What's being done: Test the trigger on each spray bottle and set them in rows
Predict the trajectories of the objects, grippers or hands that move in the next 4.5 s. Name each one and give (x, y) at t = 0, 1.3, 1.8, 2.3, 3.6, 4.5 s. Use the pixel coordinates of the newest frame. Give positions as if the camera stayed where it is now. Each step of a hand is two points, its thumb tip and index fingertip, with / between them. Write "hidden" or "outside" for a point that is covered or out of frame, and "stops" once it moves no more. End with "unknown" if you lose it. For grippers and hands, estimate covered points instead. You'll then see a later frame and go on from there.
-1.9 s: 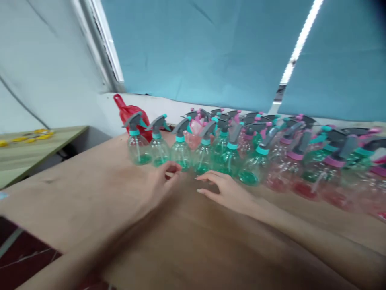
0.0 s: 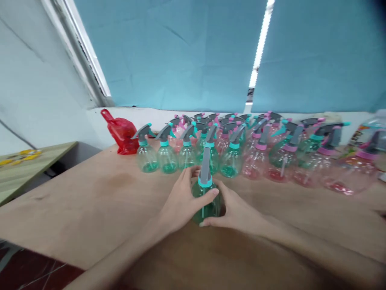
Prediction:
green spray bottle with grey trigger head: (206, 194) (266, 187) (269, 184) hidden (265, 184) (265, 184)
left hand: (215, 189)/(204, 172) (279, 173)/(282, 164) (274, 171)/(281, 169) unknown
right hand: (204, 225)/(203, 179) (269, 203)/(258, 184) (271, 206)/(260, 185) stops

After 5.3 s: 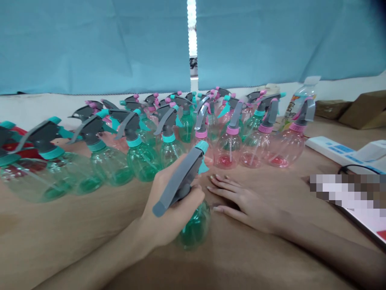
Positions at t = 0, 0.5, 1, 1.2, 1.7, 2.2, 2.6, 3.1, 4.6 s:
left hand: (197, 185)/(199, 185) (202, 182)/(202, 180) (202, 180)/(202, 181) (203, 182)/(203, 179) (204, 181)/(205, 177) (203, 181)/(206, 178) (200, 184)/(208, 175) (199, 184)/(203, 185) (205, 185)/(207, 173)

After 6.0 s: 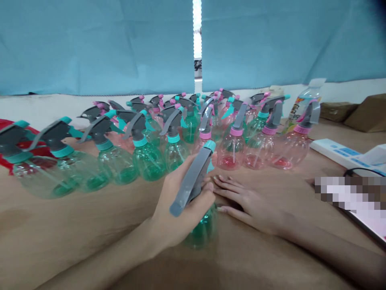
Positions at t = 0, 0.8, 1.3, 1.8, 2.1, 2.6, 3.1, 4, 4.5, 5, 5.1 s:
green spray bottle with grey trigger head: (198, 206) (199, 206) (198, 206) (197, 208) (198, 207) (197, 206) (186, 209) outside (6, 193) (4, 194) (2, 194)
green spray bottle with grey trigger head: (34, 168) (34, 168) (34, 168) (34, 168) (34, 168) (34, 168) (34, 168) (34, 168) outside outside outside
left hand: (210, 190)/(214, 174) (212, 188)/(215, 167) (209, 193)/(216, 176) (208, 188)/(216, 178) (208, 186)/(208, 185) (209, 184)/(213, 172) (204, 194)/(194, 155) outside outside outside outside
right hand: (221, 212)/(211, 187) (221, 212)/(210, 189) (221, 213)/(210, 188) (220, 211)/(210, 186) (220, 212)/(210, 187) (224, 214)/(213, 191) (190, 250)/(191, 198) outside/(29, 182) outside/(31, 179) unknown

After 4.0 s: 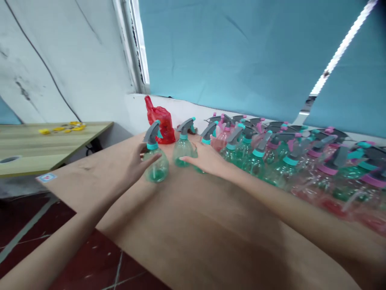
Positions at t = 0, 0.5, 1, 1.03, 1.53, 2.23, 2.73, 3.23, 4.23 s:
green spray bottle with grey trigger head: (155, 159) (160, 146) (163, 146) (163, 146) (162, 140) stops
green spray bottle with grey trigger head: (184, 147) (183, 149) (182, 149) (182, 149) (189, 182) (317, 242) (365, 235) (340, 216) (337, 213)
left hand: (162, 153)/(157, 150) (163, 137)/(162, 133) (166, 139)/(164, 134) (166, 139)/(163, 134) (175, 169)/(169, 157) (357, 234)/(357, 201) outside (361, 198)/(365, 195) (361, 200)/(367, 186)
right hand: (181, 158)/(188, 146) (172, 145)/(178, 143) unknown

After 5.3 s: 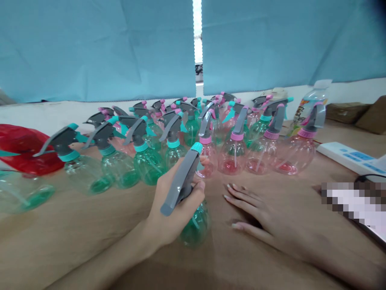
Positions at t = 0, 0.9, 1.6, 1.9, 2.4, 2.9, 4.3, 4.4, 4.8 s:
left hand: (201, 184)/(209, 160) (201, 182)/(209, 166) (201, 186)/(207, 178) (200, 184)/(205, 177) (201, 179)/(206, 163) (202, 178)/(206, 163) (200, 182)/(208, 168) (199, 184)/(207, 173) (197, 187)/(201, 180)

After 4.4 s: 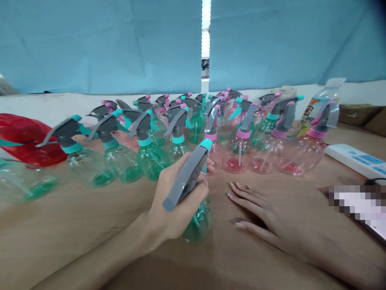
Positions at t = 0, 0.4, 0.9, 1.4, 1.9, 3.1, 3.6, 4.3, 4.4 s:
left hand: (205, 180)/(213, 169) (203, 183)/(208, 177) (203, 180)/(208, 170) (205, 178)/(210, 161) (205, 177)/(211, 161) (202, 185)/(208, 172) (202, 181)/(209, 166) (205, 178)/(212, 159) (205, 177)/(212, 160)

